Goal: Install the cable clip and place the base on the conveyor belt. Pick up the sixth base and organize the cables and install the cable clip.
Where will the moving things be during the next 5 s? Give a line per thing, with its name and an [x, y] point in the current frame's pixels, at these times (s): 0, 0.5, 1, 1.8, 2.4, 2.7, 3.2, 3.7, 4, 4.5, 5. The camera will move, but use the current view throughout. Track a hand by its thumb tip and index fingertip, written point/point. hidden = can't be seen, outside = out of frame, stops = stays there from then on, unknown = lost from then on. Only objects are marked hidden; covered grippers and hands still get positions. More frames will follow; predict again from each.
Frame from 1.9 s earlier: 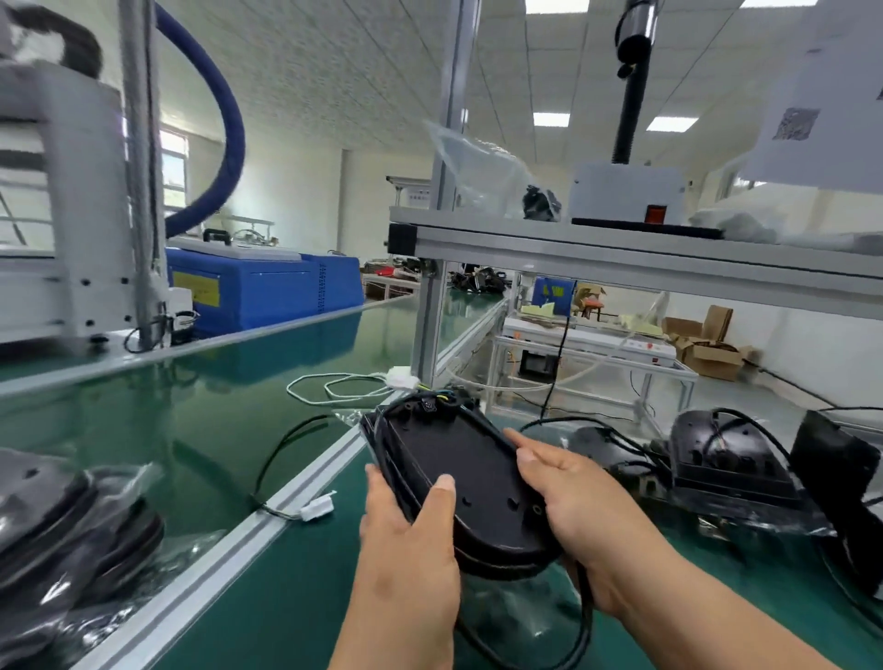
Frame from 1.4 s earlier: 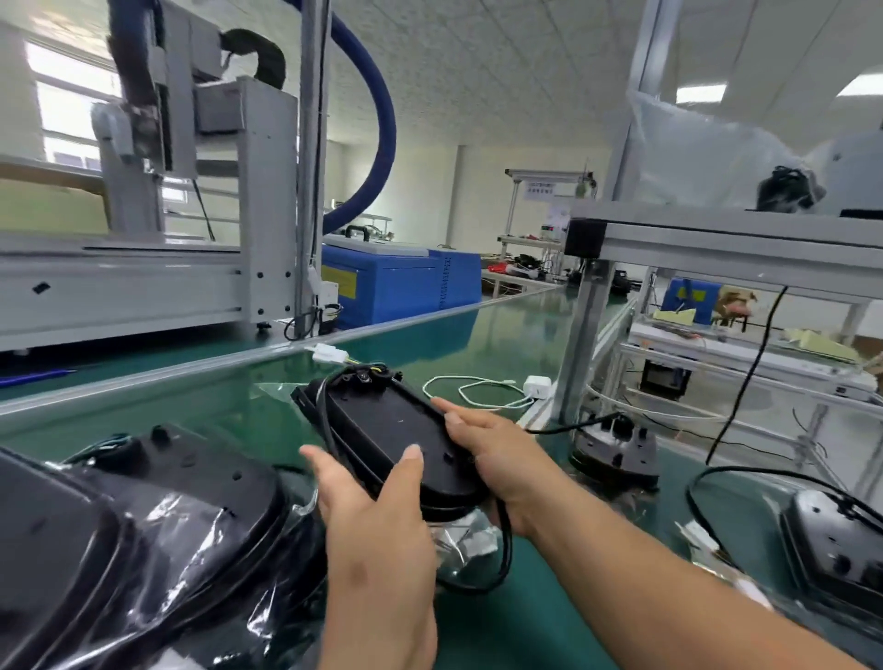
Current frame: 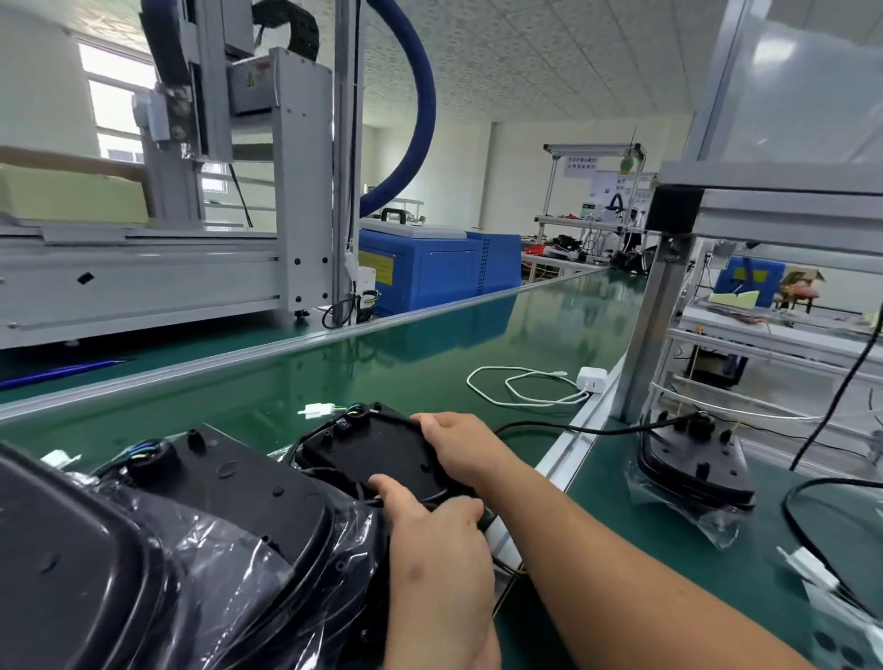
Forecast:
black oval plastic base: [694, 460] [694, 460] [674, 474] [716, 442] outside outside hidden hidden hidden hidden hidden
black cable with white connector: [552, 427] [552, 427] [552, 427] [552, 427] outside outside outside hidden hidden hidden hidden
right hand: [421, 416]/[404, 422] [443, 398]/[453, 441] [671, 395]/[659, 421] [742, 446]/[755, 438] outside outside outside outside outside outside outside

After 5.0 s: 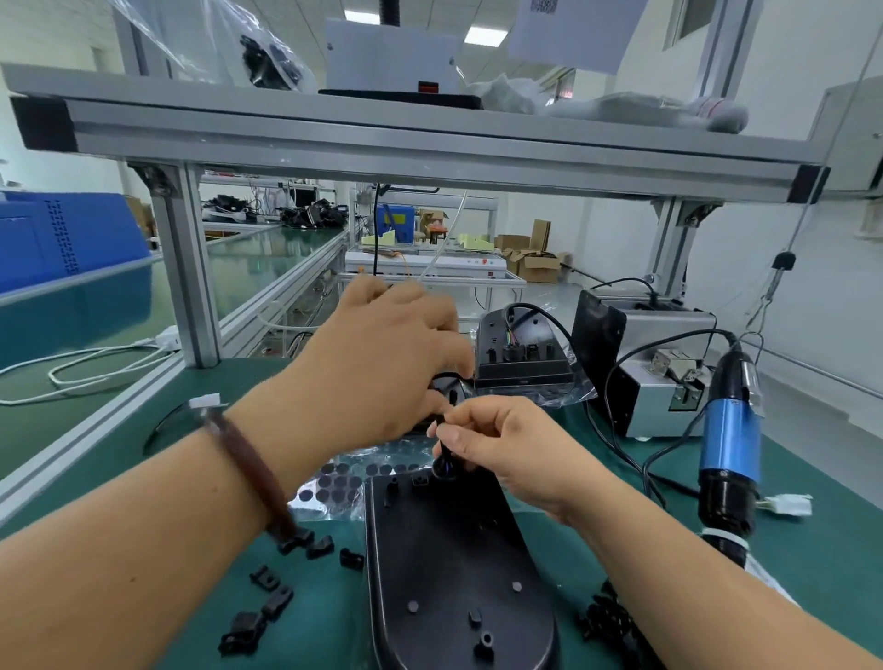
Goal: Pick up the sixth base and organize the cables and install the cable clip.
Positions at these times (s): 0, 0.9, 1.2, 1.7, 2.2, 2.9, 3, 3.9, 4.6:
black cable with white connector: [448, 387] [354, 382] [409, 282] [341, 338] [314, 398] [297, 423] [312, 406] [317, 393] [320, 393]
small black cable clip: [350, 560] [350, 560] [350, 560] [350, 560] [350, 560] [356, 554] [344, 523] [437, 444] [425, 472]
left hand: [468, 395]/[480, 367] [451, 277]/[454, 313] [456, 299]/[427, 267] [407, 422]/[407, 430] [383, 483]/[387, 464] [367, 555]/[357, 548] [354, 527]/[349, 519] [425, 469]/[421, 471] [424, 470]/[424, 457]
right hand: [433, 430]/[426, 438] [430, 461]/[415, 449] [423, 458]/[425, 451] [438, 481]/[428, 453] [431, 479]/[429, 480] [436, 477]/[434, 480] [435, 477]/[433, 481] [434, 439]/[426, 430] [420, 461]/[420, 457]

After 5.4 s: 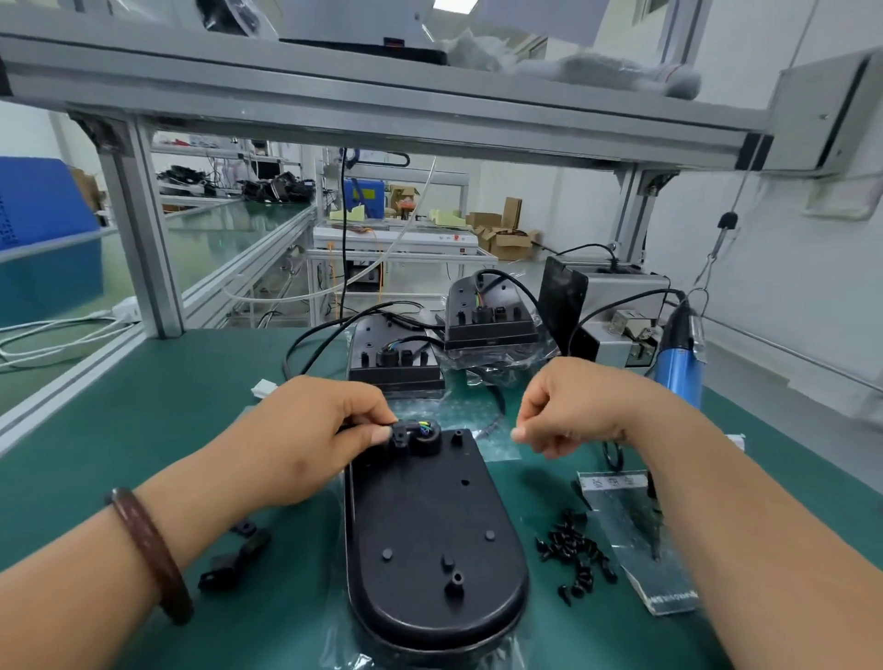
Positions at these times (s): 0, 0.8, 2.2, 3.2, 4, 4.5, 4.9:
black cable with white connector: [297, 352] [297, 357] [292, 368] [290, 364] [281, 364] [281, 364] [278, 377]
small black screw: hidden [575, 519] [402, 425] [394, 421] [393, 431] stops
left hand: [392, 426]/[391, 436] [389, 430]/[394, 439] [405, 443]/[395, 426] [393, 422]/[392, 432] [383, 426]/[397, 423] [378, 418]/[396, 416] [408, 453]/[400, 419]
right hand: [513, 434]/[528, 445] [573, 512]/[574, 507] [401, 417]/[401, 423] [398, 427]/[395, 421] [403, 433]/[398, 433] [408, 437]/[403, 440] [413, 445]/[409, 447]

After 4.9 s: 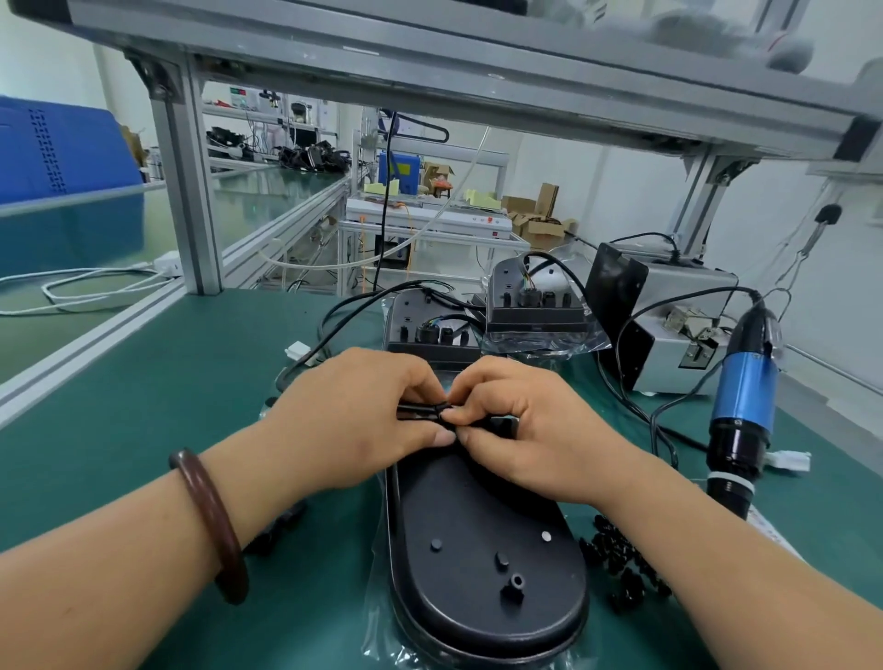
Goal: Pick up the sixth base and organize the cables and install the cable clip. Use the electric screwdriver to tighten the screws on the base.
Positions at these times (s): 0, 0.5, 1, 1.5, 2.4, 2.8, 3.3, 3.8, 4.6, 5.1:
black cable with white connector: [324, 343] [327, 335] [325, 336] [338, 333] [339, 336] [333, 335] [324, 336] [307, 343] stops
blue and black electric screwdriver: [744, 401] [744, 401] [744, 401] [744, 401] [740, 394] [792, 329] [669, 223] [618, 179] [553, 214] [553, 210]
left hand: [453, 435]/[445, 399] [462, 424]/[457, 395] [460, 433]/[446, 416] [459, 436]/[449, 417] [459, 433]/[452, 412] [458, 433]/[449, 415] [460, 433]/[452, 418] [459, 429]/[451, 400] stops
right hand: [458, 427]/[454, 429] [473, 427]/[454, 432] [527, 346]/[502, 340] [608, 398]/[591, 404] [702, 390]/[725, 389] [717, 314]/[740, 326] [609, 170]/[618, 213] [562, 144]/[595, 150] [488, 200]/[515, 195] [485, 204]/[509, 194]

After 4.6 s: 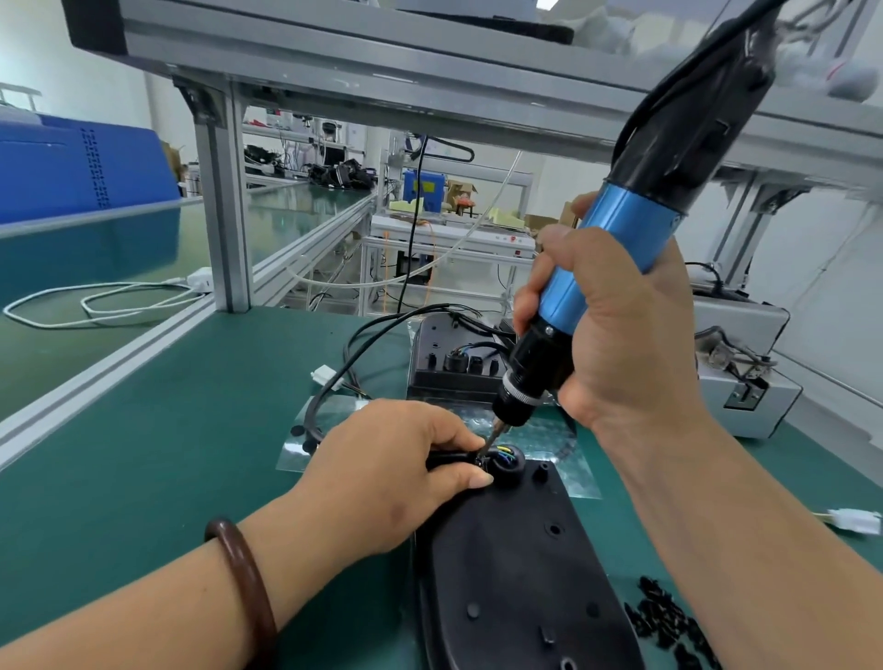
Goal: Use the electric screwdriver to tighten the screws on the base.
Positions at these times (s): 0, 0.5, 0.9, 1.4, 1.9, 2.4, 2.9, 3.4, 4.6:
blue and black electric screwdriver: [611, 256] [611, 252] [603, 251] [579, 250] [583, 248] [599, 247] [604, 248] [599, 252] [562, 255]
right hand: [539, 237]/[566, 232] [535, 241]/[561, 231] [529, 239]/[555, 224] [510, 253]/[513, 212] [506, 255]/[527, 222] [524, 244]/[541, 210] [529, 244]/[549, 228] [523, 245]/[545, 225] [487, 257]/[506, 231]

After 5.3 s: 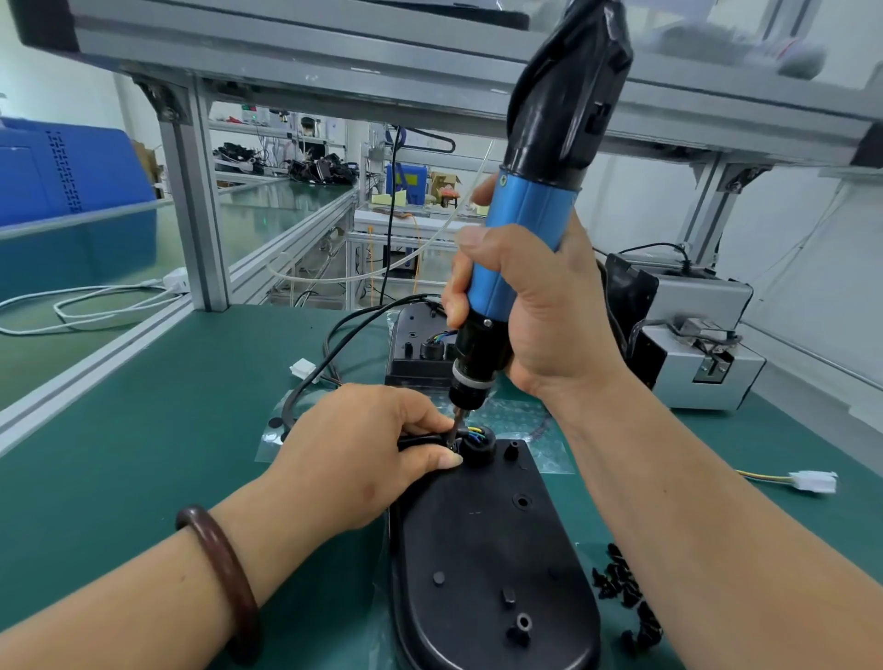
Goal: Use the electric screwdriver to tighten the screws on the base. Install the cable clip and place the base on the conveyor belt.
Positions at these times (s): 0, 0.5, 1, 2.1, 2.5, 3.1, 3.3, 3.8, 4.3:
black cable with white connector: [315, 372] [314, 378] [329, 365] [330, 364] [330, 365] [348, 334] stops
blue and black electric screwdriver: [521, 235] [645, 202] [748, 361] [760, 394] [761, 393] [784, 400] [847, 417] stops
clear sheet of black round pads: [435, 406] [435, 406] [435, 406] [435, 406] [435, 406] [435, 406] [437, 410] [445, 398] [467, 398]
left hand: [458, 453]/[449, 422] [459, 452]/[453, 425] [458, 455]/[466, 399] [455, 449]/[457, 400] [462, 449]/[459, 391] [374, 379]/[381, 346] [403, 424]/[405, 378] [440, 419]/[450, 379] [475, 398]/[467, 375]
right hand: [455, 236]/[474, 209] [527, 171]/[560, 171] [650, 323]/[677, 335] [704, 351]/[720, 393] [701, 352]/[725, 388] [705, 334]/[742, 338] [643, 330]/[680, 301] [461, 397]/[451, 362] [475, 396]/[476, 392]

